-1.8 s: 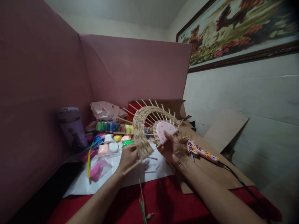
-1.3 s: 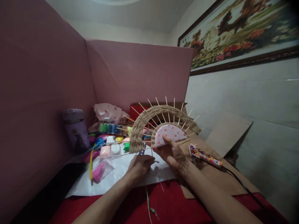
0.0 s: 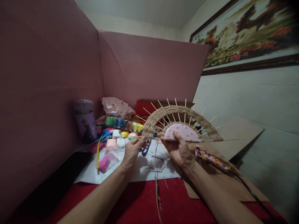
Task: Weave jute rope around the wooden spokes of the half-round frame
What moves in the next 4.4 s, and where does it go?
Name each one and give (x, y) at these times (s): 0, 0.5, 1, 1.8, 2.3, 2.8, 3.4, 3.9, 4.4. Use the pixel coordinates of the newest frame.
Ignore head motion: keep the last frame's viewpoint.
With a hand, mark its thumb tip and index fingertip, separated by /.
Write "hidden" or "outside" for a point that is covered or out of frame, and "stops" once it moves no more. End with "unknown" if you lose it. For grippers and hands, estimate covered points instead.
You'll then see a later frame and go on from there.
half-round woven frame with wooden spokes and pink dotted center: (180, 124) (179, 124) (178, 124) (181, 124) (176, 131) (148, 148) (141, 146) stops
strand of jute rope: (156, 171) (153, 172) (152, 173) (160, 175) (160, 184) (157, 209) (158, 182) (166, 155) (173, 150)
left hand: (146, 136)/(146, 141) (149, 138)/(150, 142) (151, 140)/(150, 143) (152, 140)/(155, 145) (159, 141)/(164, 142) (133, 130)/(138, 130) (131, 131)/(132, 130) (133, 131)/(133, 131) (135, 132)/(135, 132)
right hand: (173, 132)/(174, 132) (170, 134)/(172, 135) (169, 135)/(171, 135) (171, 133)/(167, 136) (158, 147)/(153, 145) (164, 139)/(161, 141) (167, 133)/(165, 138) (166, 137)/(162, 132) (171, 130)/(166, 134)

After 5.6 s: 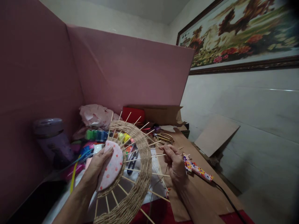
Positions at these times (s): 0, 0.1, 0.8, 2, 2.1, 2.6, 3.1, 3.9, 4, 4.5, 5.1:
half-round woven frame with wooden spokes and pink dotted center: (125, 168) (125, 168) (123, 166) (123, 165) (122, 165) (120, 164) (118, 161) (116, 161) (116, 161) (115, 161) (120, 159)
strand of jute rope: (164, 169) (166, 163) (166, 169) (162, 176) (161, 179) (163, 177) (151, 155) (153, 149) (156, 150) (147, 153) (158, 180)
left hand: (115, 150)/(116, 149) (116, 151)/(116, 149) (111, 149)/(113, 149) (111, 150)/(111, 150) (110, 150)/(110, 150) (109, 150)/(108, 150) (103, 148)/(104, 145) (100, 149)/(101, 146) (101, 148)/(101, 146) (102, 149)/(103, 146) (109, 152)/(110, 147)
right hand: (165, 146)/(162, 150) (165, 148)/(163, 155) (166, 150)/(166, 158) (154, 159)/(151, 154) (154, 158)/(151, 155) (156, 160)/(152, 156) (154, 157)/(153, 159) (156, 153)/(155, 154) (160, 152)/(160, 156) (152, 158)/(149, 159) (148, 162)/(145, 157)

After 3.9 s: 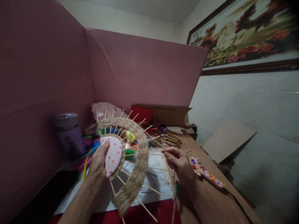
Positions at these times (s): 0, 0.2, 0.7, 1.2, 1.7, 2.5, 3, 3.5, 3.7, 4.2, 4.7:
half-round woven frame with wooden spokes and pink dotted center: (124, 157) (124, 157) (123, 157) (128, 156) (133, 154) (129, 147) (130, 146) (129, 147) (129, 147) (129, 148) (138, 145)
strand of jute rope: (161, 148) (164, 150) (155, 152) (166, 180) (169, 182) (161, 163) (162, 172) (155, 173) (159, 174) (160, 177) (164, 169)
left hand: (110, 144)/(111, 141) (110, 144)/(111, 142) (111, 144)/(112, 142) (117, 148)/(119, 143) (121, 148)/(124, 144) (123, 148)/(122, 142) (124, 147)/(123, 142) (123, 148)/(122, 142) (122, 147)/(122, 142) (122, 148)/(124, 143) (131, 140)/(135, 138)
right hand: (165, 153)/(163, 154) (168, 152)/(168, 156) (161, 158)/(157, 158) (156, 161)/(153, 156) (158, 156)/(154, 154) (163, 167)/(159, 166) (165, 177)/(161, 180) (159, 187)/(150, 178) (167, 194)/(158, 179) (168, 187)/(163, 186) (163, 176)/(159, 182)

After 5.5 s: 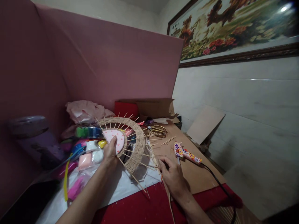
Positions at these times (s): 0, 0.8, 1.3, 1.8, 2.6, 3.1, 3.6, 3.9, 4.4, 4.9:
strand of jute rope: (160, 170) (160, 174) (157, 177) (159, 174) (152, 158) (154, 166) (157, 169) (157, 168) (156, 161) (161, 169)
left hand: (117, 138)/(118, 138) (155, 166)/(161, 164) (154, 163)/(157, 167) (151, 158)/(152, 164) (150, 158)/(153, 161) (151, 163)/(154, 166) (149, 156)/(150, 158) (148, 156)/(150, 158) (148, 156)/(150, 156) (113, 147)/(106, 146)

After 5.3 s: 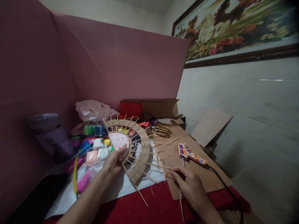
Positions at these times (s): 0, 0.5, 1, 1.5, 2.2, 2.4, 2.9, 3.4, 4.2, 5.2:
half-round woven frame with wooden spokes and pink dotted center: (129, 143) (131, 141) (127, 144) (128, 145) (128, 141) (128, 141) (128, 143) (129, 144) (129, 141) (129, 136)
strand of jute rope: (167, 168) (165, 155) (158, 159) (153, 166) (153, 171) (154, 170) (156, 172) (155, 174) (152, 178) (151, 185)
left hand: (127, 147)/(127, 144) (127, 143)/(127, 141) (121, 144)/(124, 142) (122, 145)/(125, 142) (121, 144)/(123, 141) (120, 144)/(122, 142) (121, 145)/(124, 141) stops
right hand: (172, 171)/(171, 176) (173, 153)/(165, 150) (160, 163)/(158, 163) (155, 171)/(152, 169) (158, 182)/(152, 177) (158, 183)/(153, 177) (160, 184)/(155, 176) (156, 184)/(153, 183) (151, 186)/(147, 184) (155, 199)/(149, 186)

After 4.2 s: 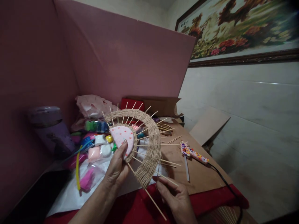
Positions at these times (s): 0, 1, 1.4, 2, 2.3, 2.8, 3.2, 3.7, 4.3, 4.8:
half-round woven frame with wooden spokes and pink dotted center: (134, 138) (134, 133) (134, 133) (134, 134) (136, 135) (137, 138) (137, 137) (137, 139) (142, 144) (142, 144)
strand of jute rope: (157, 175) (156, 182) (156, 186) (154, 185) (157, 187) (164, 179) (165, 182) (163, 180) (161, 179) (162, 174)
left hand: (128, 143)/(130, 137) (126, 143)/(129, 138) (126, 142)/(128, 136) (127, 142)/(127, 136) (127, 142)/(129, 136) (133, 145)/(134, 139) (136, 146)/(135, 141) (136, 147)/(135, 143) (146, 158)/(144, 150) (163, 174)/(163, 179)
right hand: (157, 183)/(152, 181) (162, 196)/(155, 183) (161, 199)/(155, 190) (157, 193)/(151, 189) (163, 190)/(156, 191) (171, 179)/(169, 180) (176, 182)/(177, 182) (177, 176)/(172, 174) (168, 176)/(163, 176) (169, 177)/(164, 170)

